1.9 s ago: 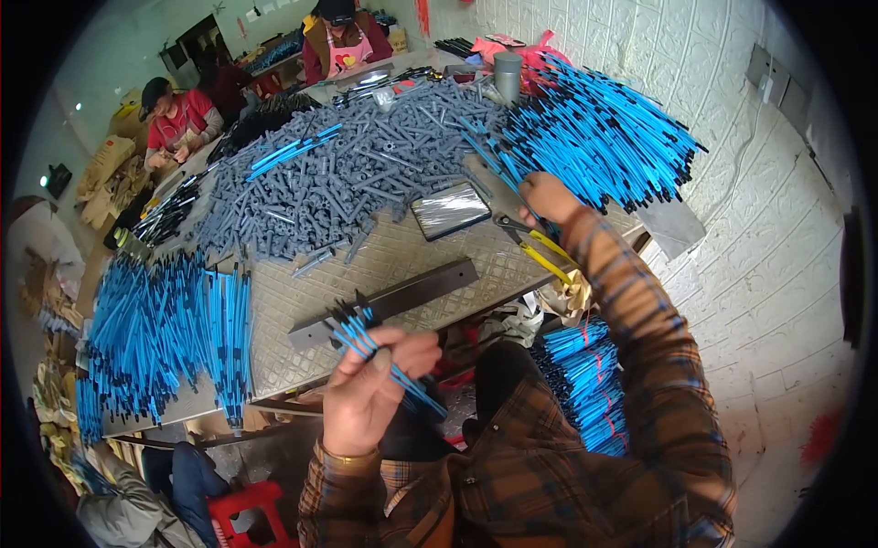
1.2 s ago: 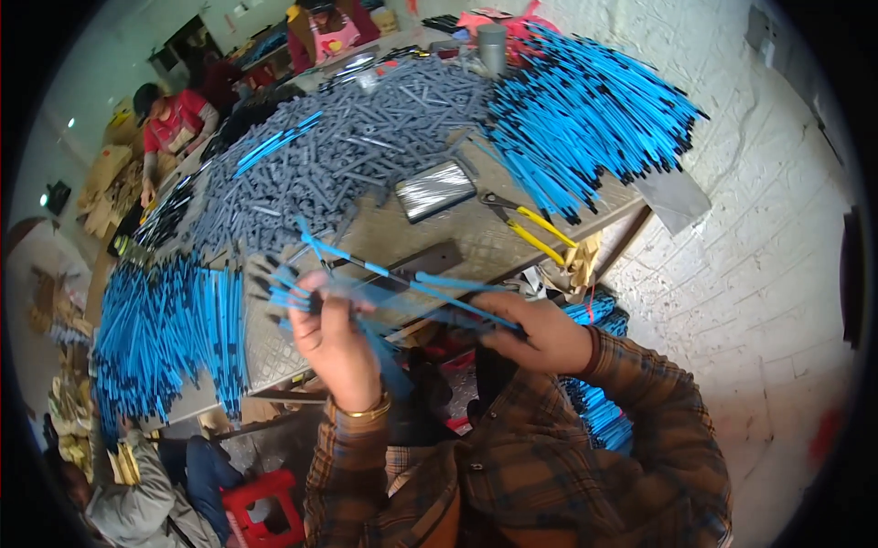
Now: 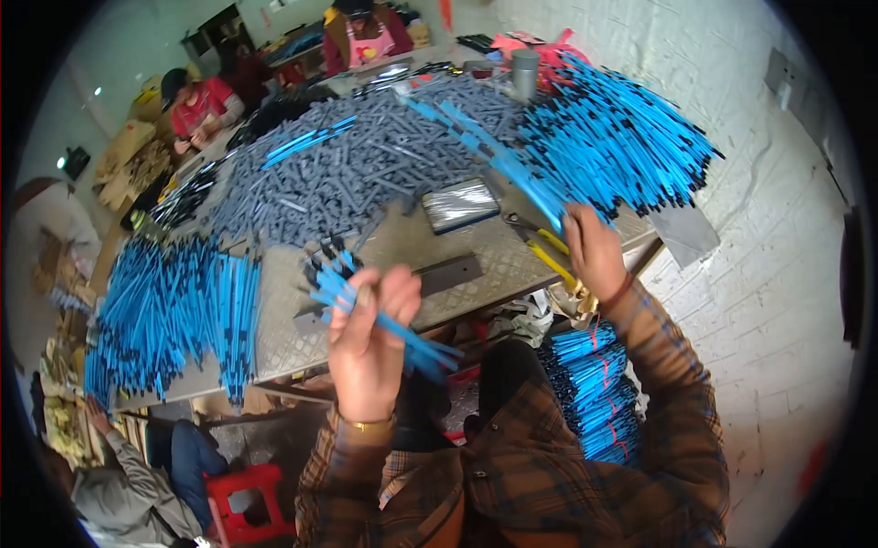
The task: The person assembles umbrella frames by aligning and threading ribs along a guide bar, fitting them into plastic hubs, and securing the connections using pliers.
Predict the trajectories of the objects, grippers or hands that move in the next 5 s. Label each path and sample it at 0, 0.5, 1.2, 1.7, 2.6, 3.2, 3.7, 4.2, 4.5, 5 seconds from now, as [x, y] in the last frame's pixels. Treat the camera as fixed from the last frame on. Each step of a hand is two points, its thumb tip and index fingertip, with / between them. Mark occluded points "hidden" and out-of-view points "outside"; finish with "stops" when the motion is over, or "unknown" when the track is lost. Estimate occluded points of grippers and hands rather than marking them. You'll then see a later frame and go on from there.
bundle of blue umbrella ribs: [373, 312] [369, 303] [372, 315] [392, 344] [383, 295] [391, 319] [382, 315] [378, 334] [324, 384] [268, 415]
left hand: [365, 286]/[372, 266] [375, 274]/[366, 261] [364, 300]/[355, 280] [376, 354]/[393, 325] [386, 266]/[374, 257] [368, 300]/[365, 282] [385, 305]/[385, 289] [363, 343]/[363, 329] [333, 381]/[339, 366] [283, 442]/[294, 429]
right hand: [567, 223]/[569, 215] [544, 321]/[540, 309] [529, 333]/[522, 320] [562, 209]/[569, 207] [515, 343]/[513, 333] [563, 225]/[570, 218] [578, 230]/[581, 243] [474, 357]/[470, 354] [452, 388]/[445, 371] [350, 414]/[325, 370]

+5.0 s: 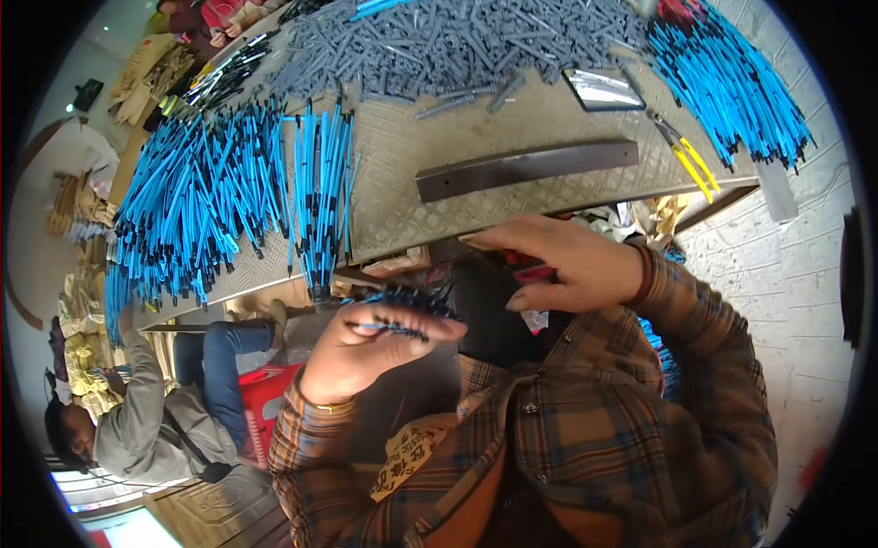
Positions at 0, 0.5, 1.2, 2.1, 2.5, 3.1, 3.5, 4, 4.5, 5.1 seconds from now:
bundle of blue umbrella ribs: [405, 308] [466, 385] [588, 333] [502, 338] [546, 247] [546, 227] [538, 213] stops
left hand: [427, 348]/[446, 327] [434, 312]/[482, 338] [605, 258]/[664, 291] [482, 289]/[551, 301] [555, 309]/[571, 265] [568, 249]/[580, 229] [565, 243]/[575, 223] [555, 217]/[559, 198] stops
right hand: [519, 302]/[488, 242] [548, 365]/[475, 266] [638, 321]/[581, 259] [574, 263]/[485, 257] [565, 166]/[491, 181] [606, 93]/[605, 87] [602, 93]/[603, 90] [604, 107]/[601, 103] [603, 171]/[585, 157] [602, 173]/[585, 159]

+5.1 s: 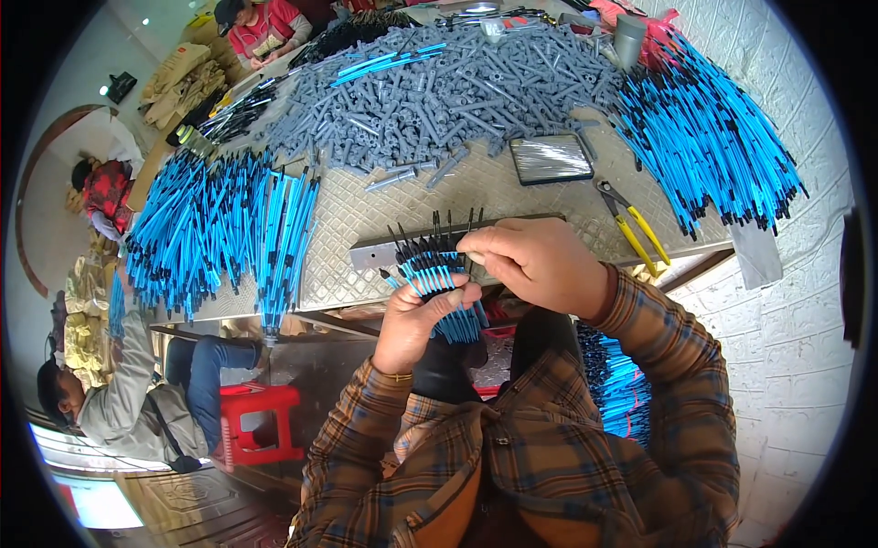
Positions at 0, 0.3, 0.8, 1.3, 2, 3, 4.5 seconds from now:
thin metal wire: [458, 253] [449, 255] [441, 262] [434, 267] [431, 275] hidden hidden
left hand: [455, 295]/[463, 278] [457, 297]/[464, 279] [461, 299]/[468, 283] stops
right hand: [489, 259]/[470, 246] [490, 264]/[472, 250] [478, 270]/[461, 255] [475, 274]/[470, 264] [466, 282]/[464, 268] [546, 161]/[548, 155] [503, 262]/[485, 249]

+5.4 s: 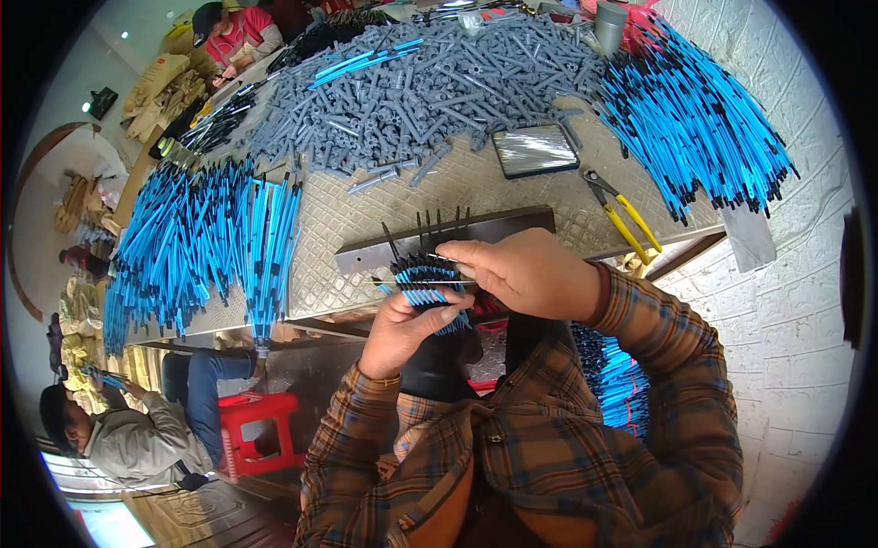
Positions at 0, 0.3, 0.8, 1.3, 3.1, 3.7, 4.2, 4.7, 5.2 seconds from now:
thin metal wire: [446, 258] [442, 260] hidden hidden [396, 266] [404, 264] [411, 262] [397, 260] [407, 259]
right hand: [475, 277]/[453, 249] [469, 278]/[446, 253] [467, 282]/[438, 253] [461, 278]/[429, 252] [424, 266]/[415, 259] [457, 195]/[448, 188] [538, 147]/[539, 144] [524, 202]/[519, 195] [518, 218]/[507, 209]

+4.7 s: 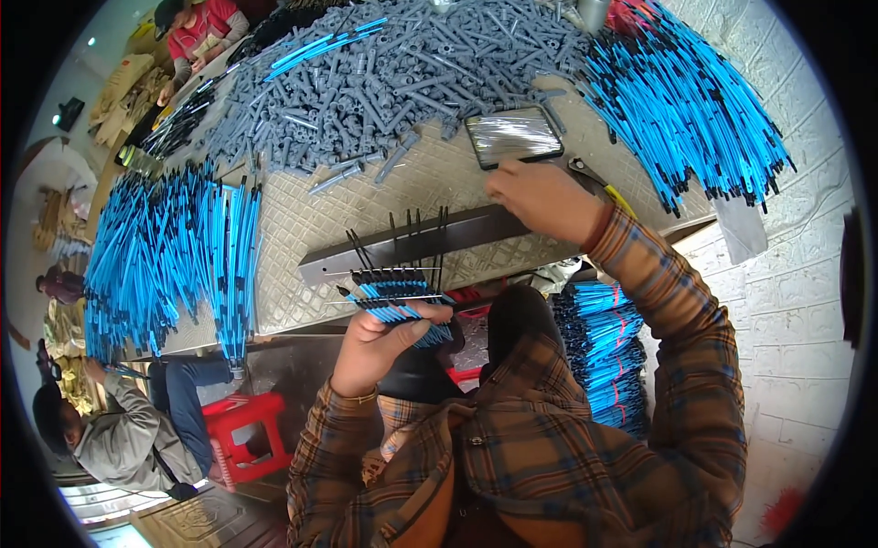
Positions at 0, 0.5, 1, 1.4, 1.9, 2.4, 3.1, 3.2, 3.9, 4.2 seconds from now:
bundle of blue umbrella ribs: [398, 299] [398, 296] [400, 295] [392, 295] [389, 293] [381, 299] [382, 304] [379, 304] [435, 418] [435, 422]
thin metal wire: [391, 300] [390, 297] [392, 293] [383, 292] [380, 288] [373, 287] [374, 302] [371, 300] [392, 406] [400, 439]
thin metal wire: hidden [462, 208] [432, 207] [413, 212] [404, 215] [383, 221] hidden hidden hidden hidden
left hand: [424, 326]/[436, 312] [425, 327]/[437, 311] [427, 328]/[440, 309] [424, 326]/[437, 308] [417, 328]/[429, 307] [395, 335]/[415, 312] [393, 344]/[415, 322] [390, 342]/[412, 322] [437, 467]/[448, 451] [427, 466]/[434, 448]
right hand: [502, 195]/[496, 187] [495, 212]/[483, 204] [463, 213]/[451, 208] [443, 209]/[427, 205] [426, 214]/[417, 211] [406, 219]/[396, 213] [400, 225]/[393, 219] [407, 234]/[397, 222] [472, 373]/[458, 367] [469, 426]/[447, 405]

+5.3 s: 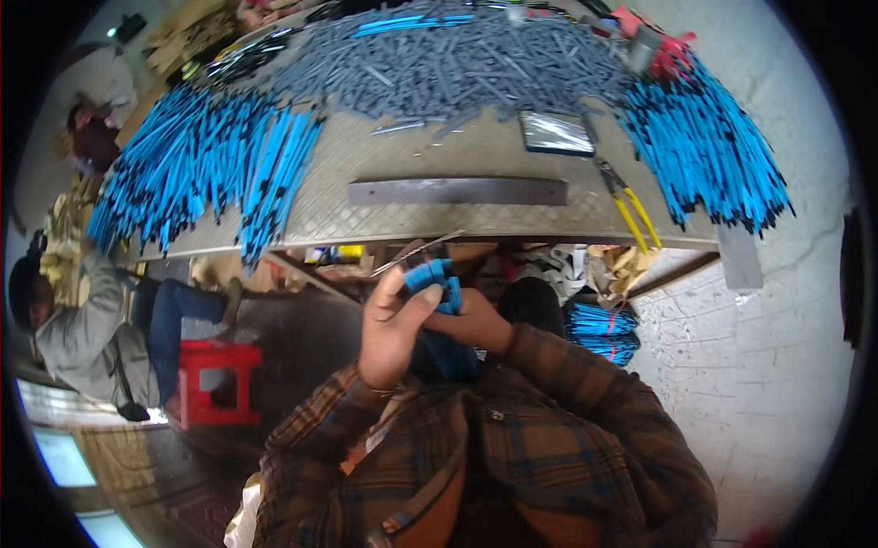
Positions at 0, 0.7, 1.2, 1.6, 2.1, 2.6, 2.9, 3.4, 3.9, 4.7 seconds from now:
bundle of blue umbrella ribs: [439, 304] [460, 305] [469, 297] [470, 298] [467, 303] [453, 301] [444, 298] stops
thin metal wire: [418, 251] [472, 239] [462, 248] [454, 248] [444, 248] [433, 248] [435, 237] [424, 242] [418, 240] [431, 231]
gray plastic hub: hidden hidden hidden hidden [439, 63] [406, 173] [396, 226] [394, 234] [391, 230] [402, 236]
left hand: [433, 291]/[430, 263] [392, 235]/[393, 219] [401, 90]/[395, 89] [445, 70]/[436, 66] [449, 68]/[439, 60] [393, 156]/[403, 148] [384, 213]/[399, 203] [382, 223]/[398, 214] [400, 251]/[404, 218] [400, 254]/[402, 223]
right hand: [423, 320]/[421, 313] [445, 304]/[438, 307] [455, 299]/[451, 299] [457, 300]/[449, 304] [455, 298]/[447, 304] [439, 302]/[434, 308] [429, 300]/[426, 299] [422, 302]/[419, 304] [418, 303]/[416, 304] [429, 284]/[418, 303]

